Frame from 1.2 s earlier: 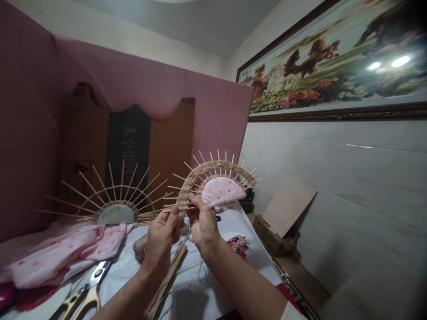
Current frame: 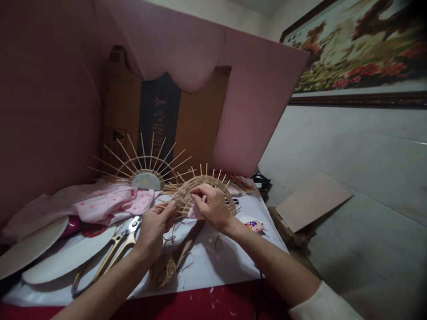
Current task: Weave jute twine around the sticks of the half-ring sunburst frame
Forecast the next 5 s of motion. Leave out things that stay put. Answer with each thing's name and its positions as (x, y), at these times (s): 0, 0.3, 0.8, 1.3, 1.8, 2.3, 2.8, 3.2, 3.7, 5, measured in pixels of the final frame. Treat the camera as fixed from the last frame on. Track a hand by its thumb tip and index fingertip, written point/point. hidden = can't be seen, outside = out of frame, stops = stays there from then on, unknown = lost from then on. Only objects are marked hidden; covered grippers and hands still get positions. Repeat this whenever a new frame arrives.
left hand: (180, 200)/(170, 216) (180, 201)/(173, 217) (181, 201)/(176, 217) (182, 201)/(177, 215) (181, 203)/(181, 211) (182, 201)/(177, 215) (178, 201)/(170, 219) (179, 202)/(173, 217) (181, 203)/(174, 219) (174, 200)/(166, 219)
right hand: (193, 195)/(188, 196) (187, 194)/(183, 195) (186, 194)/(185, 196) (189, 193)/(187, 195) (187, 192)/(187, 196) (188, 191)/(187, 194) (203, 178)/(200, 178) (188, 194)/(186, 196) (187, 193)/(187, 195) (208, 176)/(203, 173)

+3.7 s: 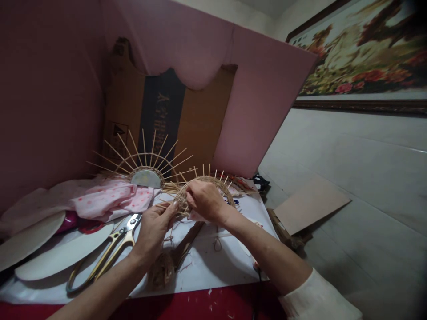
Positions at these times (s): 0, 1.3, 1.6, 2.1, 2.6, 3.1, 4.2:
left hand: (182, 202)/(175, 218) (175, 199)/(166, 218) (176, 200)/(167, 219) (178, 202)/(169, 220) (177, 200)/(168, 219) (173, 200)/(165, 220) (179, 202)/(169, 223)
right hand: (188, 192)/(188, 195) (210, 176)/(205, 172) (193, 193)/(188, 193) (186, 191)/(185, 194) (185, 189)/(184, 190) (202, 180)/(197, 181) (187, 190)/(186, 190)

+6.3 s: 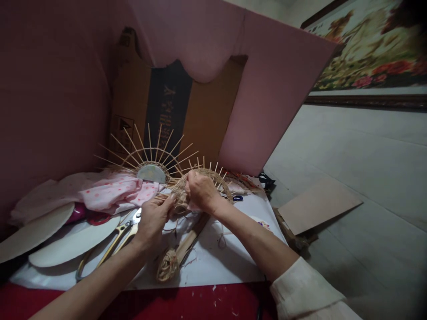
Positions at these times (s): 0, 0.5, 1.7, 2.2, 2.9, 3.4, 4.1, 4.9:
woven sunburst frame with pink dotted center: (197, 187) (203, 191) (207, 170) (211, 173) stops
jute twine strand: (222, 236) (222, 236) (227, 235) (226, 229) (225, 228) stops
left hand: (179, 195)/(172, 212) (179, 197)/(173, 212) (165, 187)/(155, 196) (167, 187)/(156, 195) (166, 190)/(156, 198) (167, 187)/(154, 194) (167, 187)/(156, 197) (168, 188)/(158, 200)
right hand: (195, 178)/(193, 177) (229, 176)/(230, 175) (226, 212)/(226, 210) (234, 215)/(232, 213) (231, 218)/(226, 214) (232, 214)/(225, 215) (232, 216)/(228, 218) (231, 215)/(225, 218)

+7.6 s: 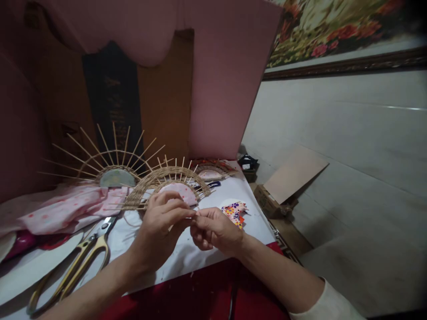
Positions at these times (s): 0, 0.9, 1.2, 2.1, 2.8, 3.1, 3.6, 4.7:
left hand: (192, 216)/(198, 216) (193, 213)/(198, 214) (193, 213)/(194, 217) (184, 206)/(185, 213) (201, 219)/(195, 227) (201, 220)/(195, 229) (196, 214)/(193, 224) (194, 223)/(192, 227)
right hand: (193, 216)/(195, 232) (197, 213)/(197, 227) (197, 217)/(199, 226) (195, 218)/(194, 225) (197, 219)/(196, 223) (195, 221)/(198, 223) (201, 212)/(201, 218) (196, 219)/(197, 223)

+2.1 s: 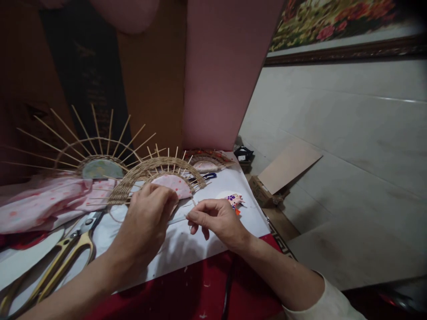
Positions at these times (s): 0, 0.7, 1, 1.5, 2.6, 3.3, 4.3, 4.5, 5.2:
left hand: (176, 201)/(177, 209) (195, 216)/(188, 224) (195, 216)/(188, 225) (189, 210)/(186, 220) (187, 219)/(185, 223) (190, 224)/(197, 227) (193, 211)/(191, 221) (194, 213)/(189, 222) (194, 216)/(189, 225)
right hand: (188, 214)/(187, 221) (190, 215)/(190, 219) (189, 217)/(192, 218) (194, 208)/(195, 213) (189, 215)/(191, 218) (194, 204)/(194, 206) (196, 209)/(192, 207) (193, 214)/(188, 210) (192, 220)/(196, 222)

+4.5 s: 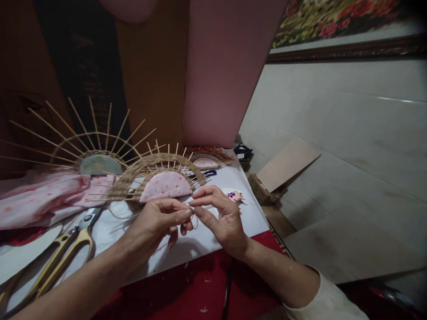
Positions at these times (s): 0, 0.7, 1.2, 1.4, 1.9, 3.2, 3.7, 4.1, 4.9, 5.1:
jute twine strand: (193, 212) (192, 212) (191, 212) (189, 212) (194, 212) (194, 212) (194, 212) (193, 213) (181, 227) (178, 231)
left hand: (195, 209)/(190, 218) (195, 213)/(190, 221) (191, 207)/(189, 210) (190, 206)/(186, 206) (178, 195)/(177, 195) (152, 219)/(154, 219) (151, 213)/(151, 234) (160, 219)/(162, 239) (175, 239)/(181, 242) (173, 238)/(179, 242)
right hand: (195, 211)/(190, 207) (194, 217)/(197, 218) (194, 212)/(191, 215) (191, 216)/(185, 215) (227, 174)/(225, 186) (222, 179)/(214, 178) (213, 186)/(206, 190) (195, 203)/(194, 212) (175, 235)/(181, 242) (173, 238)/(178, 246)

